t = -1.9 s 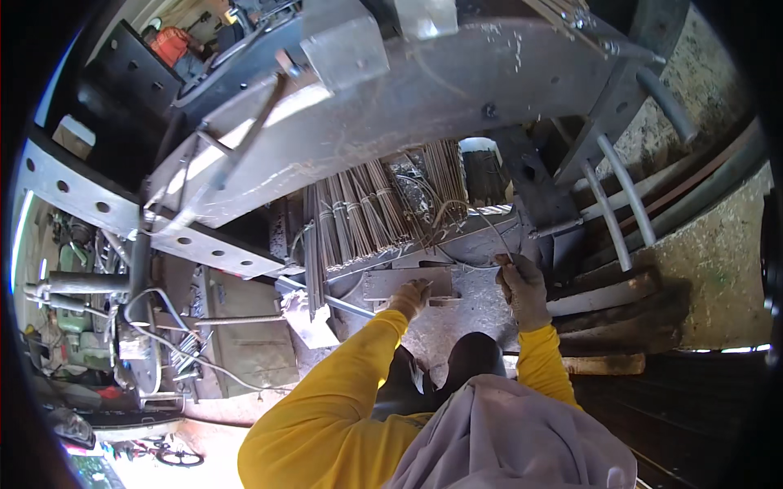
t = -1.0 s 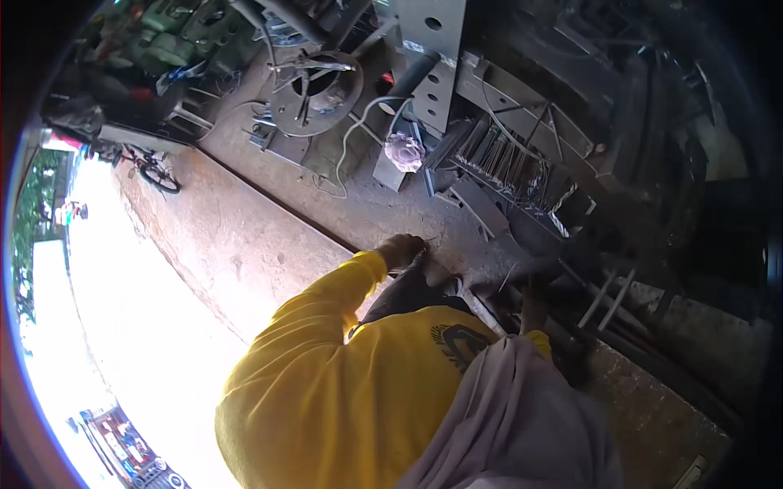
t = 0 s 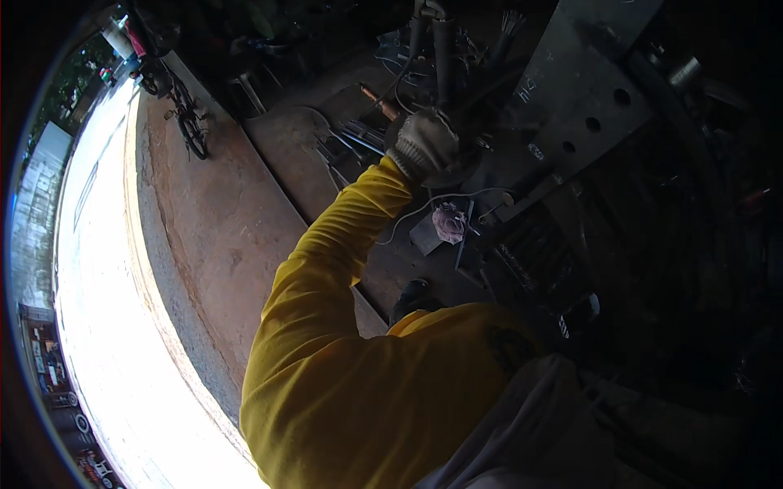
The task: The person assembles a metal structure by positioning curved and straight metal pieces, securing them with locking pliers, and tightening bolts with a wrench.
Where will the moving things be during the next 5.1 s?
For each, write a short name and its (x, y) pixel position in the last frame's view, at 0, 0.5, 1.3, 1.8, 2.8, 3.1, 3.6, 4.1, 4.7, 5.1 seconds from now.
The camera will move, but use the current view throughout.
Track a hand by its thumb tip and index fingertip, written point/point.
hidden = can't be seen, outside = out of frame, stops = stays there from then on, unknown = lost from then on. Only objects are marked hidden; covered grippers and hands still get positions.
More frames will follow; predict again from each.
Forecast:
U-shaped bent steel rod: hidden hidden (567, 336) (660, 317) (569, 306) (561, 290) (567, 276) stops
thin curved steel rod: (455, 132) (402, 132) (414, 128) stops
left hand: (469, 136)/(475, 122) (459, 168)/(457, 166) (521, 256)/(539, 252) (551, 347)/(564, 340) (553, 266)/(564, 261) (537, 240)/(544, 240) (569, 221)/(572, 228) (571, 220)/(573, 230) (574, 221)/(578, 228) (579, 214)/(583, 223)
right hand: (528, 357)/(530, 355) (524, 358)/(528, 356) (571, 391)/(565, 388) (612, 372)/(608, 354) (604, 306)/(592, 302) (605, 301)/(595, 297) stops

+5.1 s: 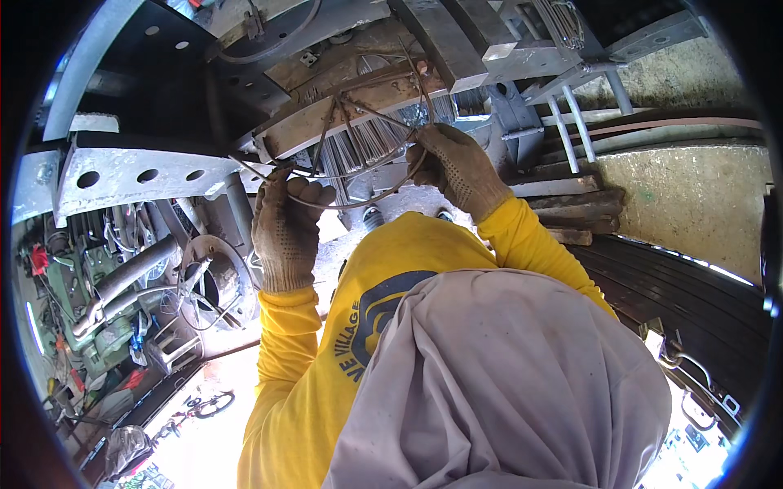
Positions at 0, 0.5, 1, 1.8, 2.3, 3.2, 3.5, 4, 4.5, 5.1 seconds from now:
U-shaped bent steel rod: (363, 203) (363, 204) (364, 207) (370, 202) (373, 200) (357, 179) (354, 181) (361, 211) (391, 218) (391, 225)
left hand: (274, 181)/(292, 167) (270, 179)/(287, 160) (270, 182)/(287, 163) (270, 167)/(280, 157) (267, 165)/(278, 155) (252, 105)/(255, 114) (255, 109)/(260, 115) (236, 172)/(252, 160) (273, 169)/(324, 113) (323, 209)/(312, 198)
right hand: (428, 128)/(413, 142) (430, 129)/(411, 141) (427, 131)/(414, 140) (438, 129)/(399, 131) (427, 140)/(389, 141) (406, 143)/(387, 144) (405, 140)/(386, 145) (417, 153)/(407, 150) (404, 225)/(395, 201) (463, 152)/(441, 152)

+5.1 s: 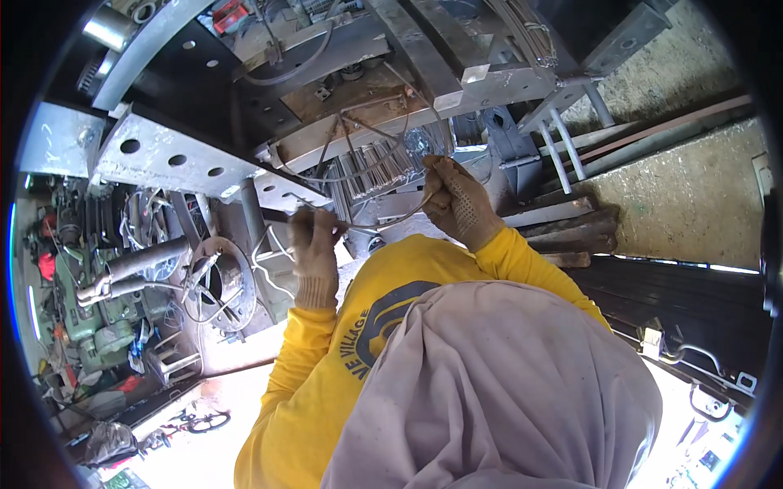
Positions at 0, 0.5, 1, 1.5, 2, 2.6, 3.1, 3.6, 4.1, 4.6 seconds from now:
U-shaped bent steel rod: (382, 227) (362, 211) (352, 199) (351, 200) (351, 200) (359, 197) (358, 201) (357, 203) (358, 205) (355, 196)
left hand: (322, 212)/(314, 205) (298, 191)/(308, 179) (275, 173)/(296, 162) (277, 170)/(291, 159) (265, 156)/(281, 146) (271, 149)/(282, 140) (268, 157)/(280, 147) (271, 162)/(285, 149) (274, 164)/(285, 150) (270, 139)/(282, 132)
right hand: (443, 160)/(425, 161) (414, 164)/(400, 166) (403, 151)/(391, 160) (399, 158)/(388, 166) (398, 161)/(384, 169) (409, 151)/(381, 150) (401, 159)/(387, 167) (404, 159)/(387, 168) (405, 159)/(388, 170) (402, 164)/(380, 159)

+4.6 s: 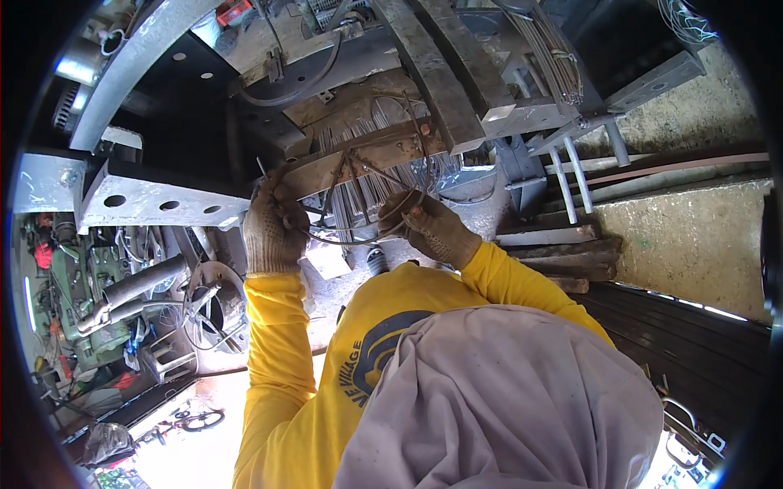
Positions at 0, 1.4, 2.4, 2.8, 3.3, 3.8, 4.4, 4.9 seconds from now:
U-shaped bent steel rod: (363, 242) (368, 278) (300, 374) (294, 387) (300, 420) (255, 436) (221, 427) (165, 385)
left hand: (271, 174)/(284, 165) (217, 295)/(255, 244) (246, 384)/(245, 365) (242, 391)/(250, 370) (270, 427)/(270, 417) (240, 446)/(238, 438) (214, 439)/(213, 432) (156, 390)/(156, 384)
right hand: (415, 212)/(390, 200) (402, 214)/(391, 222) (310, 337)/(308, 333) (292, 365)/(289, 364) (273, 394)/(267, 388) (228, 414)/(228, 411) (196, 397)/(199, 394) (151, 353)/(156, 354)

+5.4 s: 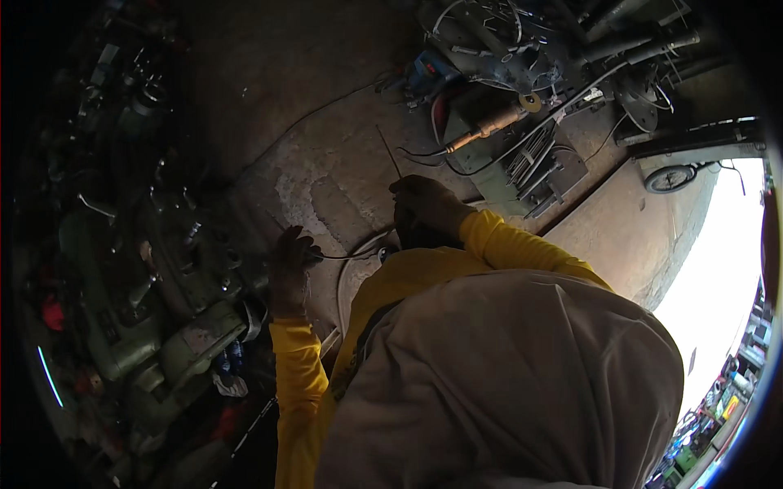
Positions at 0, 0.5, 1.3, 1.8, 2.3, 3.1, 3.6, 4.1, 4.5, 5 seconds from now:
U-shaped bent steel rod: (355, 254) (365, 146) (400, 55) (386, 62) (382, 58) (384, 37) (388, 38) (399, 36) (406, 32) (410, 36)
left hand: (302, 242)/(301, 229) (322, 100)/(328, 93) (402, 17)/(412, 19) (441, 10)/(455, 2) (440, 29)/(459, 20) (445, 14)/(460, 15) (442, 11)/(457, 13) (441, 10)/(456, 12) (442, 12)/(456, 14) (435, 15)/(453, 16)
right hand: (397, 198)/(392, 194) (438, 115)/(431, 109) (454, 74)/(463, 76) (436, 87)/(449, 87) (429, 85)/(437, 86) (432, 70)/(442, 74) (445, 79)/(454, 82) (451, 69)/(459, 71) (459, 62)/(463, 65) (463, 63)/(470, 68)

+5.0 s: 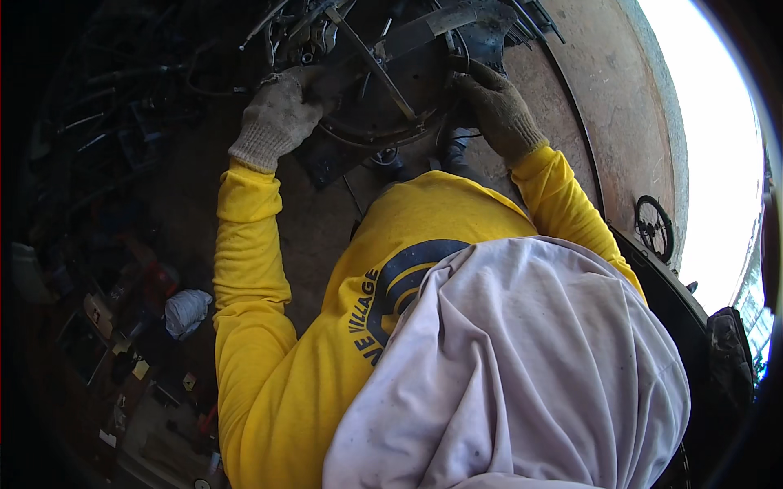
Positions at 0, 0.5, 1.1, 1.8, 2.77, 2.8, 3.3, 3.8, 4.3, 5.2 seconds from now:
left hand: (330, 105)/(325, 78) (333, 104)/(323, 81) (346, 156)/(339, 149) (407, 116)/(418, 102) (423, 118)/(409, 111) (424, 116)/(408, 110) (421, 124)/(418, 111) (326, 79)/(315, 69) (307, 125)/(300, 134) (297, 85)/(280, 99)
right hand: (459, 79)/(448, 68) (455, 82)/(456, 68) (497, 119)/(495, 106) (488, 126)/(484, 111) (488, 106)/(483, 100) (488, 105)/(483, 100) (485, 108)/(480, 102) (493, 110)/(488, 104) (469, 52)/(470, 53) (458, 50)/(459, 49)

